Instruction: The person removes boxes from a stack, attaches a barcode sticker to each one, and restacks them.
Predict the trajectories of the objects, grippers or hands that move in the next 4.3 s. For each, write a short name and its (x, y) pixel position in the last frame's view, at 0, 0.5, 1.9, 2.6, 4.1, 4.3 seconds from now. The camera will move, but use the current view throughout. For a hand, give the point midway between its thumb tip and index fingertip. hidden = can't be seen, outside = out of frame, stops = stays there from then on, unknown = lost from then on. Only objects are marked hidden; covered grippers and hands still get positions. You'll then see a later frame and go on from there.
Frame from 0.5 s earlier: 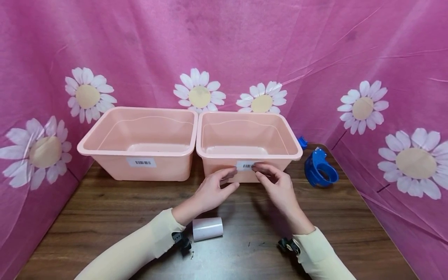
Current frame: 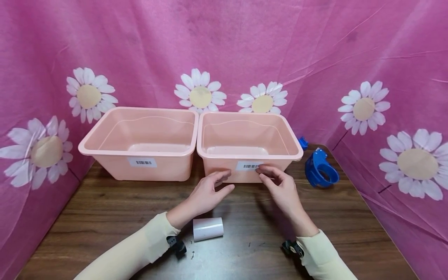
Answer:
pink plastic box with barcode sticker: (248, 147) (248, 147) (248, 147) (247, 147) (255, 127) (250, 111)
left hand: (237, 180) (203, 179) (88, 143) stops
right hand: (264, 172) (276, 173) (306, 143) (299, 149) (317, 118) (315, 103)

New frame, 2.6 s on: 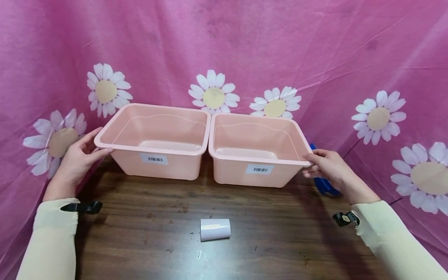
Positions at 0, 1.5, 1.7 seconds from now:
pink plastic box with barcode sticker: (258, 150) (269, 132) (266, 115)
right hand: (310, 155) (333, 126) (332, 111)

